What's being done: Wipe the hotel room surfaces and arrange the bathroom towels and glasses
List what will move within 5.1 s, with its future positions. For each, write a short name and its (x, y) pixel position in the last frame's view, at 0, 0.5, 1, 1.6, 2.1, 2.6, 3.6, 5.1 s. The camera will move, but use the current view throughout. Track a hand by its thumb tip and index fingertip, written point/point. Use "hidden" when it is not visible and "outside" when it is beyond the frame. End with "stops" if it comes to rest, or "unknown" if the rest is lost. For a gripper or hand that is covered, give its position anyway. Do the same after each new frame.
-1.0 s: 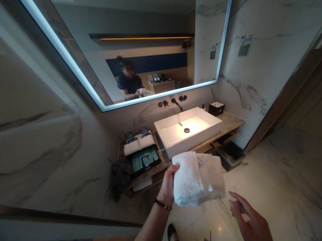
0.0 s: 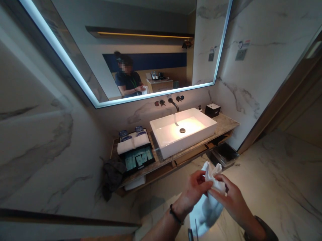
white hand towel: (208, 199) (217, 196) (222, 187) (225, 173) (219, 198) (215, 195) (184, 181) (129, 166)
left hand: (214, 183)/(212, 178) (212, 187)/(216, 181) (185, 165)/(188, 163) (137, 163)/(136, 161) (190, 174)/(193, 171) (211, 169)/(210, 167) (180, 170)/(179, 168) (129, 173)/(135, 162)
right hand: (209, 189)/(212, 183) (222, 186)/(220, 181) (257, 181)/(254, 179) (310, 173)/(316, 175) (238, 172)/(235, 173) (216, 181)/(209, 166) (194, 168)/(192, 170) (146, 156)/(136, 165)

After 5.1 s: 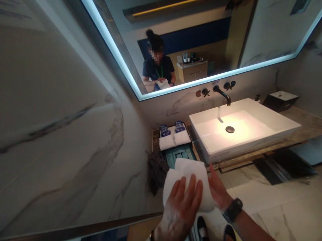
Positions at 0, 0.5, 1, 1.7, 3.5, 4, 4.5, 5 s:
white hand towel: (187, 182) (209, 191) (220, 184) (226, 188) hidden (201, 211) (213, 187) (211, 223)
left hand: (193, 199)/(199, 185) (232, 230)/(233, 213) (252, 223)/(251, 208) (220, 172)/(209, 165) unknown
right hand: (204, 170)/(190, 177) (212, 168)/(201, 171) (223, 169)/(212, 166) (233, 178)/(222, 177) unknown

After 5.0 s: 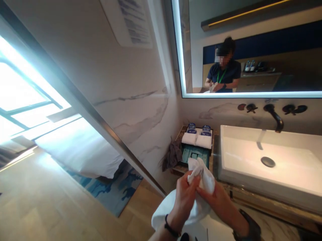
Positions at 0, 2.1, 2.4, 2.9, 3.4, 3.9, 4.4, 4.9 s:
white hand towel: (189, 195) (238, 165) (225, 161) (223, 158) (224, 161) (221, 152) (216, 158) (221, 210)
left hand: (201, 177)/(201, 178) (184, 111)/(186, 106) (225, 115)/(232, 105) (220, 114)/(225, 112) (221, 112)/(225, 119) (204, 120)/(195, 106) (209, 131)/(205, 123) outside
right hand: (198, 188)/(199, 171) (303, 103)/(295, 98) (232, 106)/(224, 109) (227, 113)/(220, 117) (223, 123)/(214, 116) (235, 121)/(229, 119) (241, 122)/(233, 125) (226, 175)/(216, 187)

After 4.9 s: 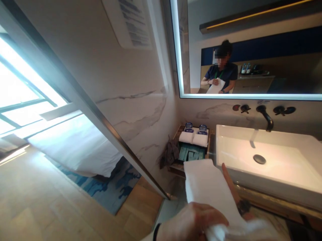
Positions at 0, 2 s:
white hand towel: (211, 197) (206, 193)
left hand: outside/(234, 235) (203, 193)/(201, 183)
right hand: (217, 168)/(208, 180) (219, 188)/(212, 187)

